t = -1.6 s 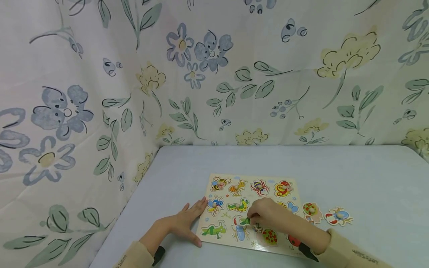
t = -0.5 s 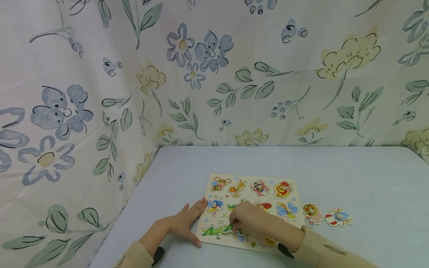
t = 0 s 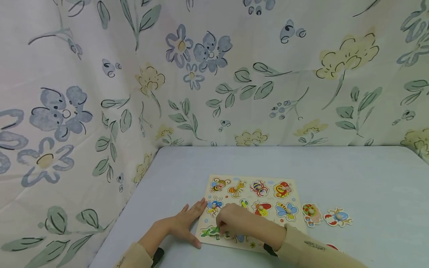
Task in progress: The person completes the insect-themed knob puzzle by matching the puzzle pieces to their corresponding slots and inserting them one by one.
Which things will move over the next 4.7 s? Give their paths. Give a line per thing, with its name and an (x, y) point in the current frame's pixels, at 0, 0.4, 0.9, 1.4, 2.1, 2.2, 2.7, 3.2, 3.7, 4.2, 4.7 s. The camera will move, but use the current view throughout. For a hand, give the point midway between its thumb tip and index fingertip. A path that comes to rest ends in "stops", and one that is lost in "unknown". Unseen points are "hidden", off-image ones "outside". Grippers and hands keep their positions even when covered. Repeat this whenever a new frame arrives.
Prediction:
right hand: (218, 234) (209, 237) (207, 237) (209, 237) (225, 221) (227, 221) (246, 217) (264, 216) (280, 215) (309, 213) (329, 212)

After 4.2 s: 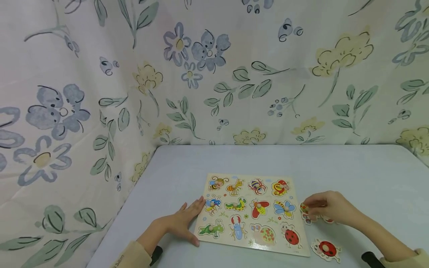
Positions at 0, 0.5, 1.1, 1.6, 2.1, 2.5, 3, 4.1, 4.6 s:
blue stag beetle puzzle piece: (334, 215) (334, 215) (334, 215) (334, 215) (331, 214) (317, 216) (310, 218) (280, 226) (272, 222)
right hand: (307, 211) (327, 210) (332, 216) (333, 218) (330, 216) (317, 219) (308, 223) (278, 232) (269, 229)

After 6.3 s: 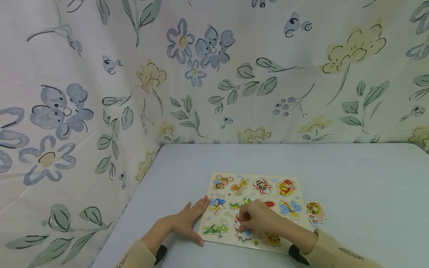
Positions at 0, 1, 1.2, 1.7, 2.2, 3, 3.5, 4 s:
right hand: (240, 228) (236, 232) (237, 232) (241, 233) (246, 235) (278, 217) (302, 205) (311, 210)

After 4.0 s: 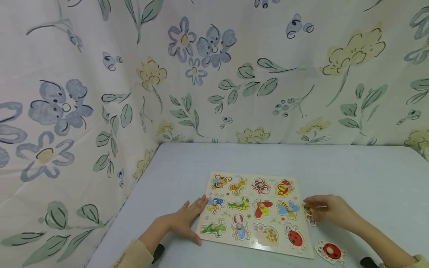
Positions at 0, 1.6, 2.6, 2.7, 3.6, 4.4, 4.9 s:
pink snail puzzle piece: (312, 214) (314, 215) (305, 219) (305, 220) (296, 227) (288, 230) (279, 230)
right hand: (309, 210) (312, 214) (303, 220) (302, 221) (295, 228) (286, 231) (278, 232)

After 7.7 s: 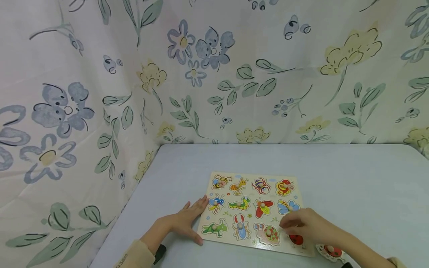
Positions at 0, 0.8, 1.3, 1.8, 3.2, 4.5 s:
red ladybug puzzle piece: (331, 251) (331, 251) (331, 250) (331, 251) (310, 239) (296, 234)
right hand: (283, 234) (316, 245) (327, 253) (332, 256) (308, 243) (290, 238)

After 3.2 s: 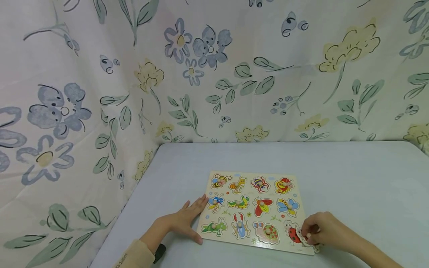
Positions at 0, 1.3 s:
red ladybug puzzle piece: (309, 237) (295, 232)
right hand: (307, 241) (289, 236)

